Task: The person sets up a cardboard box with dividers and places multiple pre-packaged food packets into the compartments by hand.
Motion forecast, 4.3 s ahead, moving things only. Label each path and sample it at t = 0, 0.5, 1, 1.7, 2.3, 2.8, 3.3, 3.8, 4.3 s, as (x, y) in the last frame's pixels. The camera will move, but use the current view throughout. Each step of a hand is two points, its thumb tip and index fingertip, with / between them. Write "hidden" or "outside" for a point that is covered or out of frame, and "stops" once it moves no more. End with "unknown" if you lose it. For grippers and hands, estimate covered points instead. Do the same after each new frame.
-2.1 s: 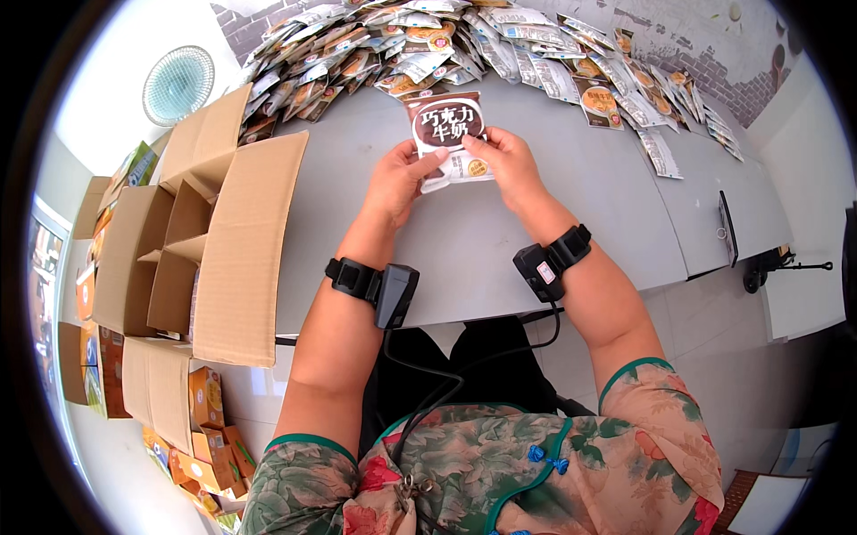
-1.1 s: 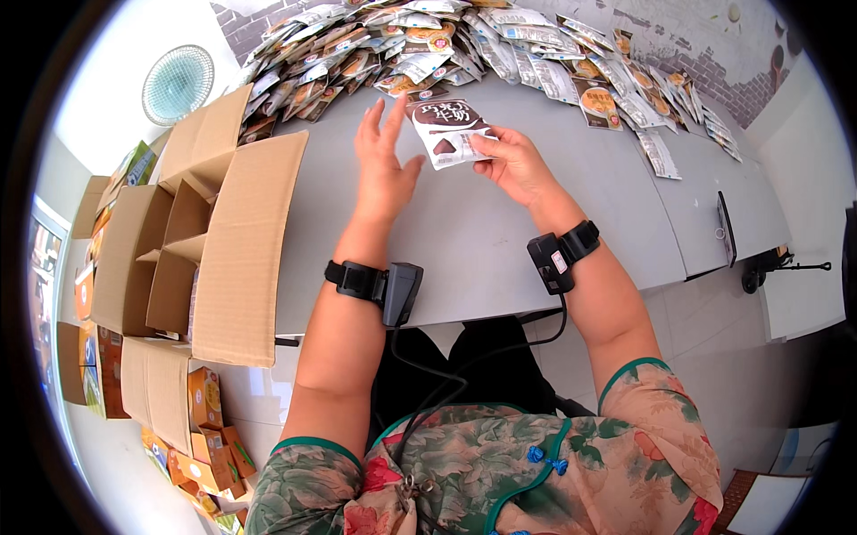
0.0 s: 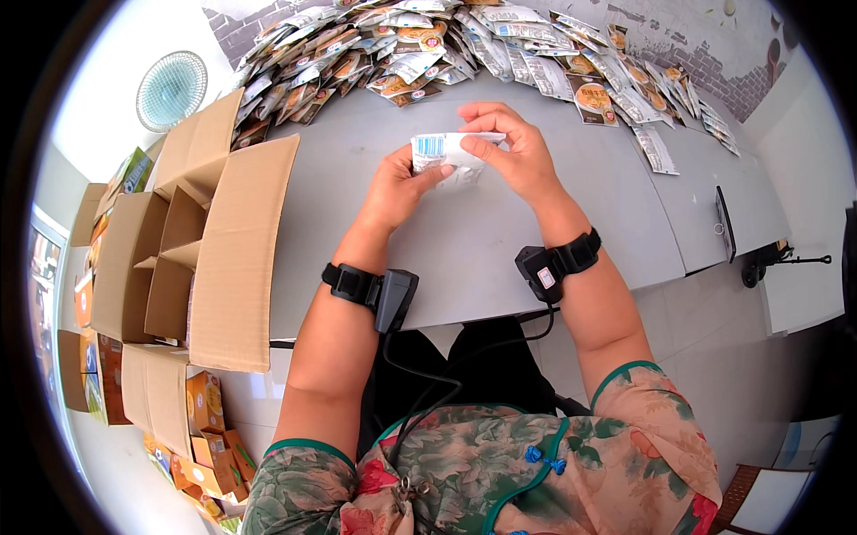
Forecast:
brown and white chocolate milk pouch: (453, 156) (452, 164) (446, 163) (444, 161) (443, 161) (423, 150) (423, 180) stops
left hand: (450, 169)/(450, 154) (424, 141)/(439, 139) (407, 131)/(427, 136) (403, 130)/(423, 132) (395, 129)/(414, 128) (372, 126)/(391, 120) (404, 136)/(405, 136) (404, 135)/(403, 138) (396, 129)/(385, 120)
right hand: (468, 144)/(468, 134) (463, 142)/(467, 139) (472, 133)/(475, 129) (463, 142)/(467, 130) (454, 153)/(459, 142) (428, 187)/(441, 148) (428, 215)/(437, 168) (430, 206)/(428, 181) (425, 199)/(421, 179)

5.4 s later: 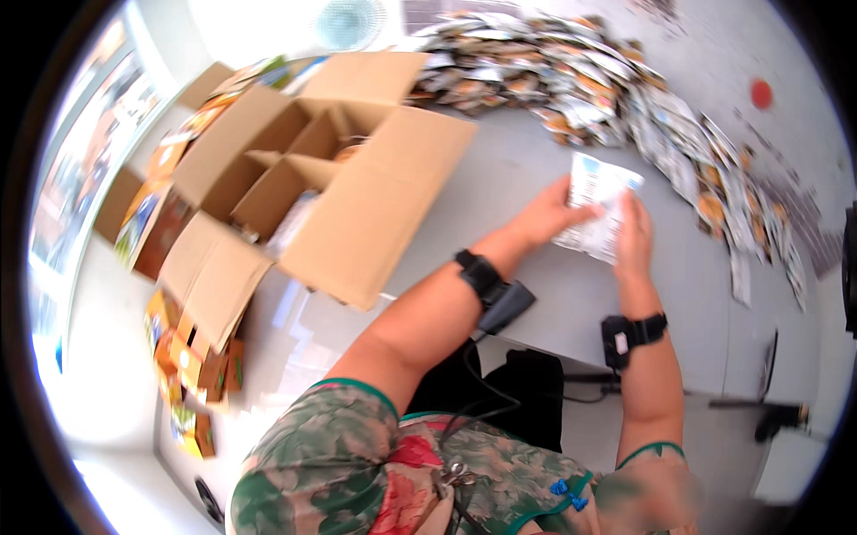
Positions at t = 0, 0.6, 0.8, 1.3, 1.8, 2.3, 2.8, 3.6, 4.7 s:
brown and white chocolate milk pouch: (599, 207) (611, 148) (603, 54) (301, 42) (277, 119) (304, 126) (300, 142) hidden hidden
left hand: (600, 211)/(596, 186) (617, 154)/(616, 137) (595, 47)/(601, 46) (306, 38)/(305, 40) (272, 123)/(273, 116) (306, 140)/(303, 138) (292, 141)/(293, 144) (337, 129)/(318, 137) (591, 177)/(594, 182)
right hand: (630, 192)/(611, 192) (662, 193)/(628, 188) (655, 194)/(625, 194) (644, 195)/(617, 201) (642, 194)/(618, 201) (645, 195)/(621, 204) (639, 195)/(617, 204) (636, 199)/(615, 208) (635, 190)/(619, 195)

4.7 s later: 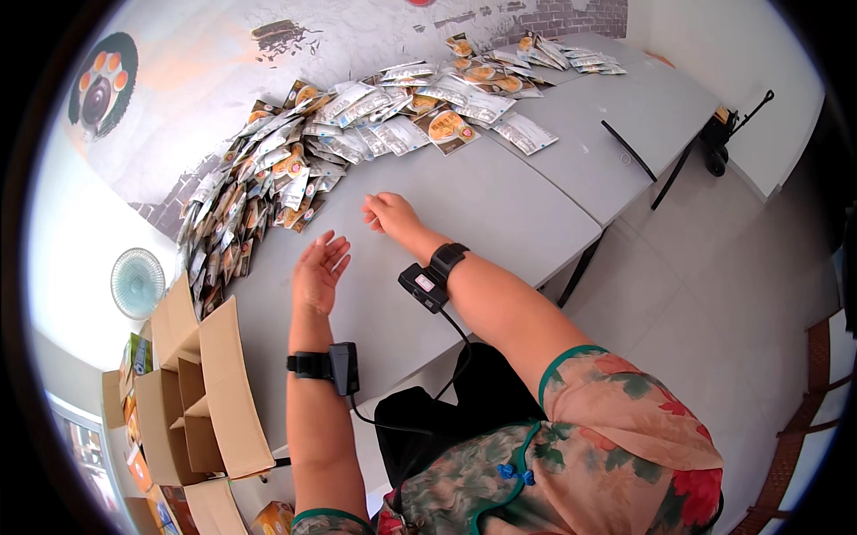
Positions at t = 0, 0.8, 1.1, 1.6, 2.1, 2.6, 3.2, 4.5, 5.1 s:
brown and yellow walnut milk pouch: (345, 100) (345, 100) (345, 100) (335, 96) (307, 100) (307, 203) (319, 242) (313, 239) (326, 243)
left hand: (320, 238)/(333, 233) (335, 254)/(346, 247) (343, 251)/(352, 245) (355, 255)/(362, 249) (351, 252)/(359, 247) (305, 253)/(317, 228) (291, 253)/(305, 247) (278, 262)/(292, 256) (285, 257)/(299, 254)
right hand: (368, 197)/(366, 212) (367, 202)/(366, 212) (315, 119)/(317, 111) (330, 101)/(328, 99) (310, 72)/(314, 74) (318, 151)/(319, 165) (337, 205)/(336, 219) (340, 224)/(331, 235) (349, 204)/(335, 215)

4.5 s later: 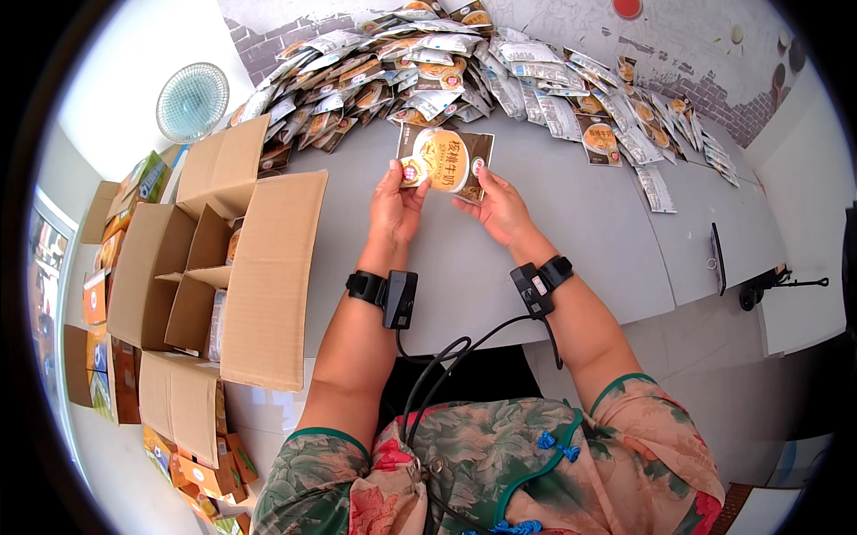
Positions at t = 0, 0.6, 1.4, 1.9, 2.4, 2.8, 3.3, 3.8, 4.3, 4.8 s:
brown and yellow walnut milk pouch: (443, 160) (457, 173) (449, 200) (449, 201) (452, 196) (456, 192) (452, 194) (473, 170) (441, 170) (460, 190)
left hand: (391, 161)/(408, 163) (406, 161)/(423, 167) (436, 174)/(439, 170) (438, 177)/(437, 177) (405, 160)/(415, 165) (410, 161)/(417, 161) (411, 159)/(420, 160) (417, 163)/(423, 166) (432, 166)/(454, 169) (467, 206)/(469, 179)
right hand: (486, 166)/(465, 169) (506, 155)/(479, 153) (483, 169)/(466, 172) (480, 172)/(463, 174) (495, 162)/(469, 167) (502, 158)/(474, 163) (497, 161)/(468, 166) (523, 151)/(496, 149) (437, 219)/(433, 197) (497, 158)/(483, 155)

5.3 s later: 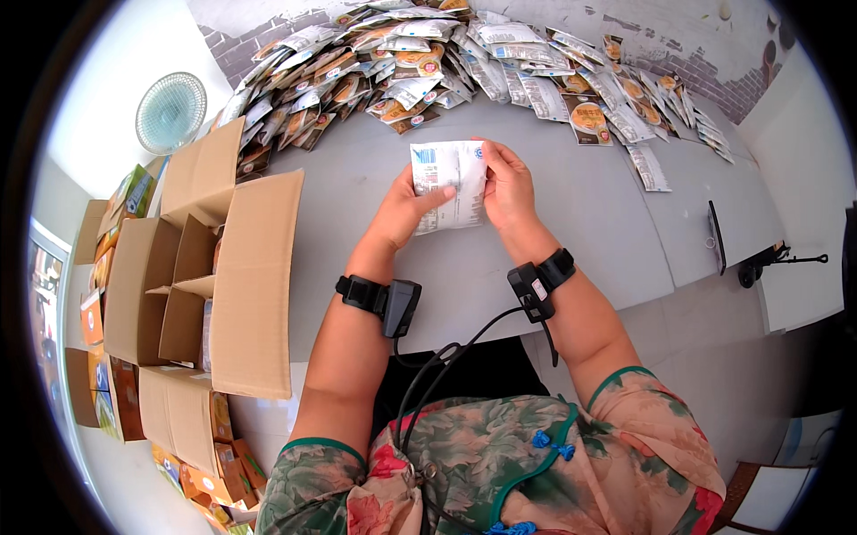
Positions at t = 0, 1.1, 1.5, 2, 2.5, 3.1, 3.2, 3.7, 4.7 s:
brown and yellow walnut milk pouch: (447, 186) (424, 187) (415, 180) (404, 174) (399, 169) (447, 175) (442, 174) (468, 150) (130, 250)
left hand: (452, 186)/(450, 166) (379, 153)/(393, 160) (360, 157)/(375, 157) (345, 161)/(360, 159) (340, 159)/(357, 154) (402, 167)/(426, 171) (394, 162)/(426, 158) (431, 160)/(449, 154) (115, 276)/(125, 258)
right hand: (488, 144)/(474, 142) (446, 169)/(436, 173) (444, 174)/(437, 177) (439, 180)/(428, 186) (446, 169)/(431, 179) (475, 150)/(436, 165) (474, 152)/(448, 154) (483, 148)/(484, 129) (532, 130)/(487, 132)

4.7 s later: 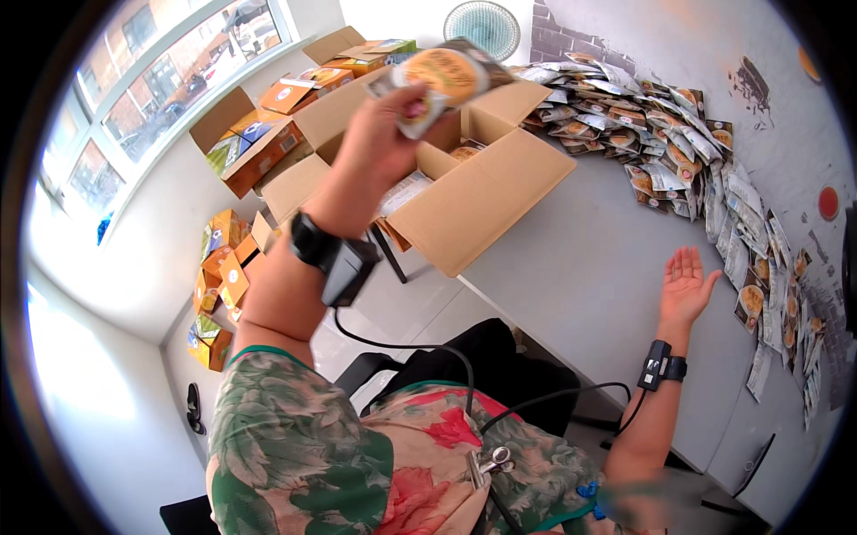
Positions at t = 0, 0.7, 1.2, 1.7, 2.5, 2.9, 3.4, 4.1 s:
brown and yellow walnut milk pouch: (442, 80) (349, 136) (359, 150) (361, 153) hidden hidden hidden hidden
left hand: (418, 80)/(427, 80) (347, 130)/(345, 129) (351, 149)/(349, 150) (360, 136)/(348, 141) (470, 54)/(459, 57) (656, 135)/(650, 135) (644, 181)/(645, 187) (640, 189)/(642, 196)
right hand: (719, 273)/(692, 249) (716, 270)/(693, 250) (713, 267)/(690, 248) (715, 268)/(692, 249) (703, 265)/(678, 249) (692, 261)/(667, 247) stops

